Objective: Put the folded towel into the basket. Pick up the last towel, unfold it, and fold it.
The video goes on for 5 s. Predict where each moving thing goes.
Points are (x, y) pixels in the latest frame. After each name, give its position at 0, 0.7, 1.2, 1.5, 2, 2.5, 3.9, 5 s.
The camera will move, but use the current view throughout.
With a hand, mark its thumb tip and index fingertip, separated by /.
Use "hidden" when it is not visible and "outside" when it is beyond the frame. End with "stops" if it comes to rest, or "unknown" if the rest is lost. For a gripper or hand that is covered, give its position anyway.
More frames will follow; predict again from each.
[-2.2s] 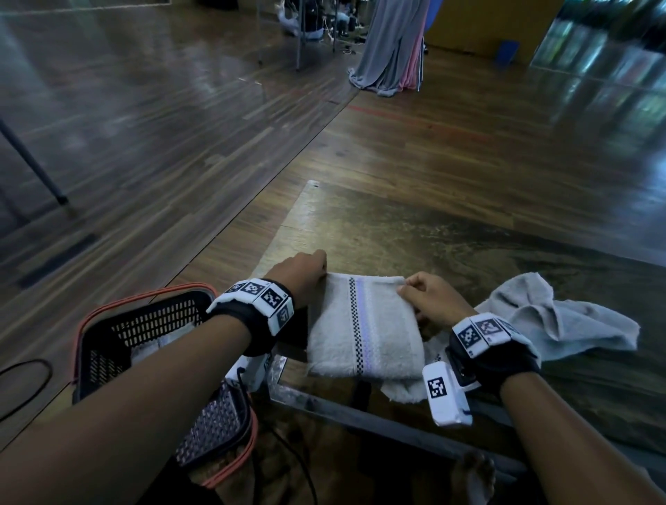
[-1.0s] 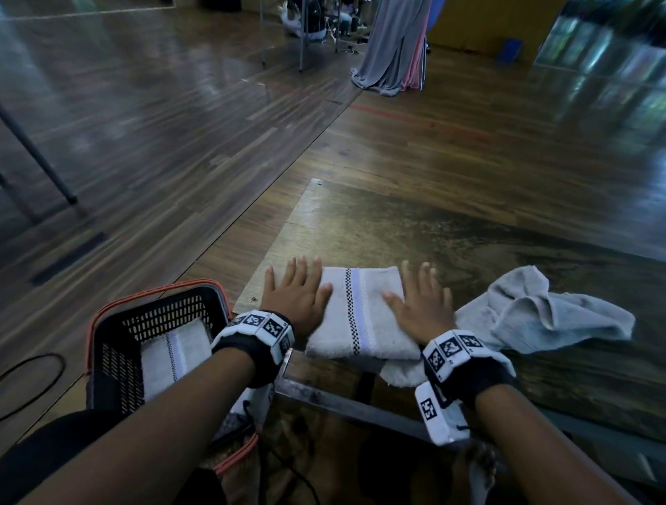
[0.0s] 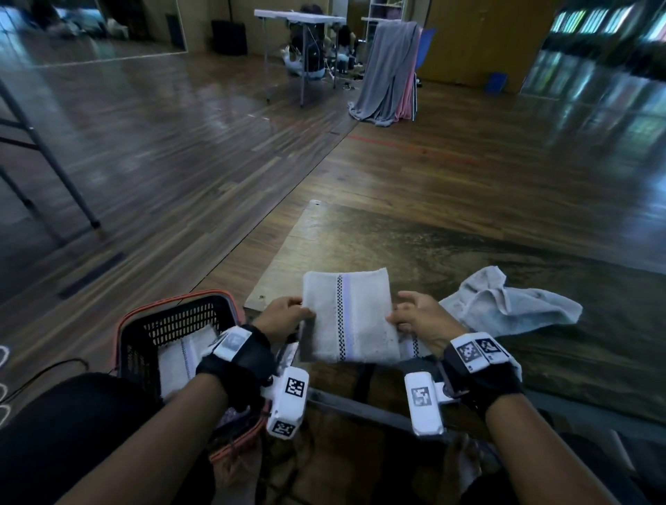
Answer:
white towel with checkered and lilac stripe: (350, 315) (223, 478) (189, 399) (189, 364) (188, 350) (184, 353) (190, 354) (190, 354)
white towel with checkered and lilac stripe: (502, 306) (502, 306) (502, 306) (502, 306) (502, 306) (502, 306) (502, 306) (461, 307)
left hand: (314, 314)/(319, 305) (174, 492)/(188, 459) (152, 406)/(159, 397) (160, 373)/(161, 369) (160, 365)/(159, 359) (173, 354)/(159, 340) (351, 203)/(334, 208) (422, 298)/(417, 294)
right hand: (389, 319)/(397, 296) (269, 441)/(263, 427) (223, 380)/(220, 377) (217, 350)/(214, 348) (213, 336)/(215, 332) (198, 350)/(202, 329) (473, 238)/(485, 245) (465, 314)/(465, 295)

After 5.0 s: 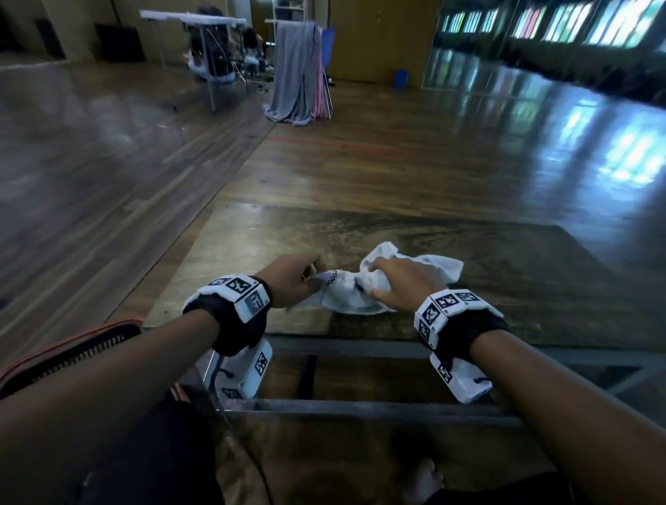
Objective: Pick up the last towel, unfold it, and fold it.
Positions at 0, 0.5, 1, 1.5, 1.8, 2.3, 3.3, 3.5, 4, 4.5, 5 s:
white towel with checkered and lilac stripe: (366, 281) (346, 270) (340, 262) (358, 260) (393, 254) (413, 230) (328, 290) (331, 293) stops
left hand: (324, 279)/(320, 276) (326, 171)/(324, 123) outside (363, 37)/(338, 80) (379, 120)/(380, 138) (219, 54)/(202, 79) (253, 225)/(247, 230) (247, 315)/(249, 317) (262, 294)/(268, 291) (255, 321)/(258, 322) (248, 333)/(251, 330)
right hand: (368, 286)/(368, 269) (388, 178)/(388, 150) (377, 107)/(408, 118) (437, 37)/(432, 56) outside outside (427, 231)/(424, 226) (410, 335)/(403, 326) (408, 303)/(404, 297) (419, 334)/(412, 325) (416, 355)/(409, 330)

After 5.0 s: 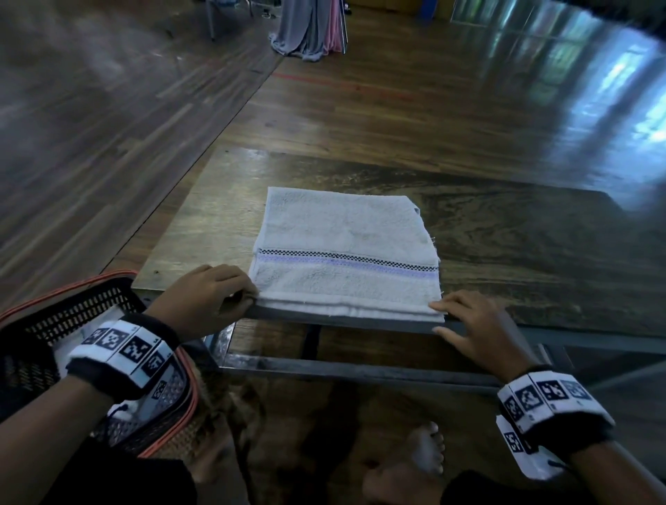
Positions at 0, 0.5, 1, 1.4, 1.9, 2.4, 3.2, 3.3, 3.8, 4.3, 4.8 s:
white towel with checkered and lilac stripe: (347, 253) (344, 253) (362, 263) (360, 239) (349, 270) (345, 261) (347, 270) (348, 273) (354, 320) (352, 284) (358, 286)
left hand: (251, 302)/(255, 298) (250, 298)/(255, 291) (180, 157)/(178, 156) (227, 75)/(224, 75) (255, 290)/(259, 287) (250, 278)/(249, 276) (251, 302)/(255, 292) (250, 301)/(254, 294) (243, 259)/(241, 260) (338, 267)/(337, 244) (322, 294)/(310, 251)
right hand: (438, 333)/(433, 306) (445, 312)/(437, 300) (589, 192)/(586, 178) (539, 119)/(528, 111) (450, 304)/(443, 293) (441, 301)/(438, 293) (445, 325)/(437, 301) (446, 319)/(439, 304) (473, 274)/(461, 279) (373, 261)/(379, 236) (420, 275)/(430, 252)

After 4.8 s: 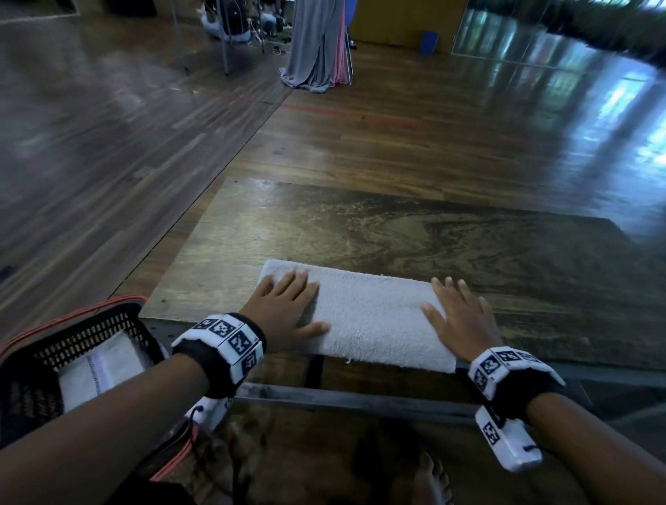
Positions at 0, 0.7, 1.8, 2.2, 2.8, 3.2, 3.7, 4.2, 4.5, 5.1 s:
white towel with checkered and lilac stripe: (362, 315) (332, 278) (378, 337) (354, 327) (347, 329) (350, 327) (356, 321) (348, 326) (359, 329) (331, 501)
left hand: (326, 324)/(315, 280) (292, 275)/(283, 250) (339, 317)/(333, 315) (304, 294)/(296, 301) (309, 277)/(308, 278) (311, 276)/(307, 275) (329, 303)/(317, 276) (314, 306)/(297, 321) (320, 314)/(315, 325) (273, 485)/(278, 481)
right hand: (425, 305)/(434, 281) (414, 300)/(408, 291) (427, 297)/(420, 283) (366, 265)/(366, 269) (381, 290)/(384, 290) (381, 286)/(377, 287) (372, 303)/(384, 277) (379, 313)/(404, 329) (394, 318)/(405, 330) (377, 479)/(376, 455)

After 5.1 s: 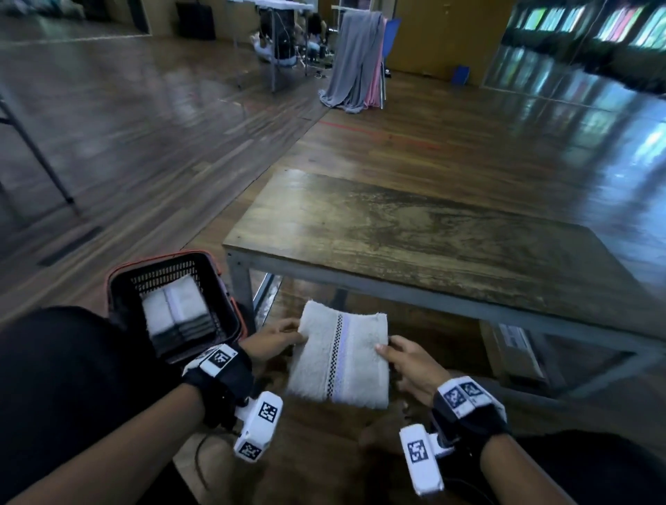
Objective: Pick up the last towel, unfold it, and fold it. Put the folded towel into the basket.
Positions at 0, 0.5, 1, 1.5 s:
white towel with checkered and lilac stripe: (341, 355) (211, 366) (170, 309) (171, 299)
left hand: (306, 338)/(310, 335) (168, 370)/(173, 357) (139, 315)/(139, 308) (143, 307)/(140, 301)
right hand: (372, 345)/(373, 342) (244, 348)/(238, 349) (193, 295)/(191, 293) (191, 286)/(192, 281)

